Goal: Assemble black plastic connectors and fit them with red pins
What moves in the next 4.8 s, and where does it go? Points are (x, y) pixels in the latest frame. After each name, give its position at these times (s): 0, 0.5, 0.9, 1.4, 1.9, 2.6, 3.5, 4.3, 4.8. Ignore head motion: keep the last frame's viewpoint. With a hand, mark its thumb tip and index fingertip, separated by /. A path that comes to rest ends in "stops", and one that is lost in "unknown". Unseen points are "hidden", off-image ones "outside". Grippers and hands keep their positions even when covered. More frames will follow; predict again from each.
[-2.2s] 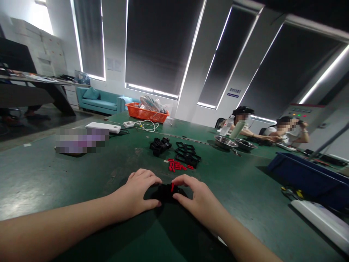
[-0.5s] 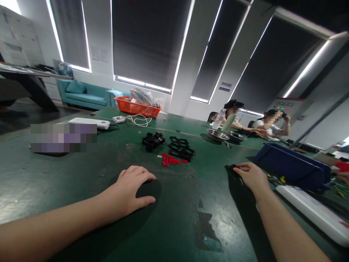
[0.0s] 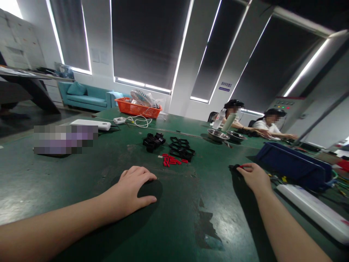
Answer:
black round-socket connector body: (151, 147) (151, 147) (151, 147) (151, 147) (151, 150) (151, 169) (151, 172) (152, 174) (156, 174)
left hand: (153, 197)/(156, 182) (154, 197)/(157, 181) (155, 197)/(158, 181) (155, 197)/(158, 181) (154, 197)/(158, 181) (149, 183)/(151, 176) (146, 184)/(150, 173) (146, 187)/(149, 179) (146, 187)/(152, 178)
right hand: (238, 167)/(240, 167) (242, 162)/(245, 160) (188, 159)/(187, 151) (150, 152)/(150, 145) (147, 152)/(148, 145) (158, 170)/(152, 172) (154, 165)/(143, 158) (159, 174)/(144, 162) (157, 176)/(152, 163)

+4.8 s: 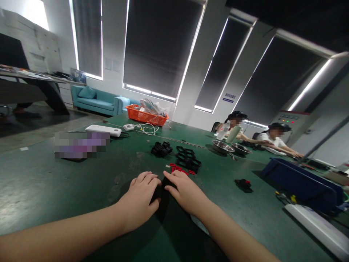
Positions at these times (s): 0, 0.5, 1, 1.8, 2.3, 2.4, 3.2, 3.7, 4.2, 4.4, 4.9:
black round-socket connector body: (165, 185) (169, 185) (170, 188) (172, 204) (172, 208) stops
left hand: (155, 197)/(161, 188) (156, 198)/(163, 187) (156, 198)/(164, 188) (159, 211)/(166, 203) (160, 217)/(165, 206) stops
right hand: (166, 187)/(161, 173) (177, 202)/(175, 175) (180, 206)/(174, 179) (177, 215)/(176, 206) (176, 220)/(177, 210) (176, 220)/(177, 210) (177, 219)/(178, 210) (177, 219)/(177, 210) (178, 218)/(178, 205) (188, 188)/(185, 182) (189, 178)/(189, 166)

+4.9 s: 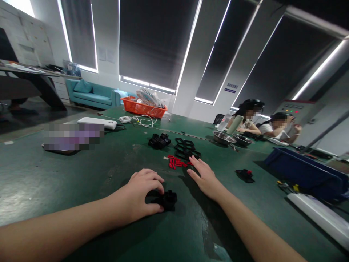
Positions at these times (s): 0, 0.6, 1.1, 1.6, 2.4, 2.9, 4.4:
black rectangular connector frame: (190, 158) (193, 159) (197, 166) (197, 165) (202, 168) (202, 169) (183, 182)
left hand: (158, 208)/(162, 198) (158, 208)/(162, 198) (158, 208)/(162, 198) (158, 208)/(162, 198) (158, 208)/(162, 199) (159, 208)/(162, 199) (161, 208)/(164, 190)
right hand: (188, 169)/(188, 158) (189, 169)/(189, 159) (194, 167)/(193, 163) (197, 169)/(194, 161) (199, 167)/(200, 172) (204, 173)/(199, 163) (186, 189)/(182, 178)

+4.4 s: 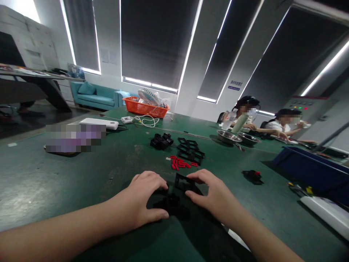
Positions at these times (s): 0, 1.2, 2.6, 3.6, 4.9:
black rectangular connector frame: (186, 185) (174, 199) stops
right hand: (189, 192)/(186, 180) (181, 213)/(174, 194) stops

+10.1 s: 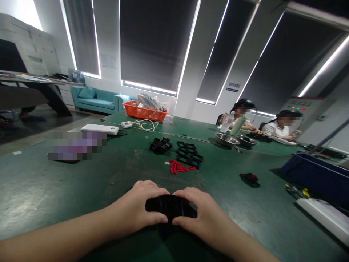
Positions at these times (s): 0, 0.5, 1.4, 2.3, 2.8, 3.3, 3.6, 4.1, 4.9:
right hand: (176, 222)/(171, 204) (174, 225)/(171, 198) (173, 226)/(168, 205) (172, 225)/(168, 204) (173, 225)/(168, 203) (173, 225)/(168, 205) (173, 224)/(168, 204) (173, 223)/(167, 203) (175, 223)/(173, 213)

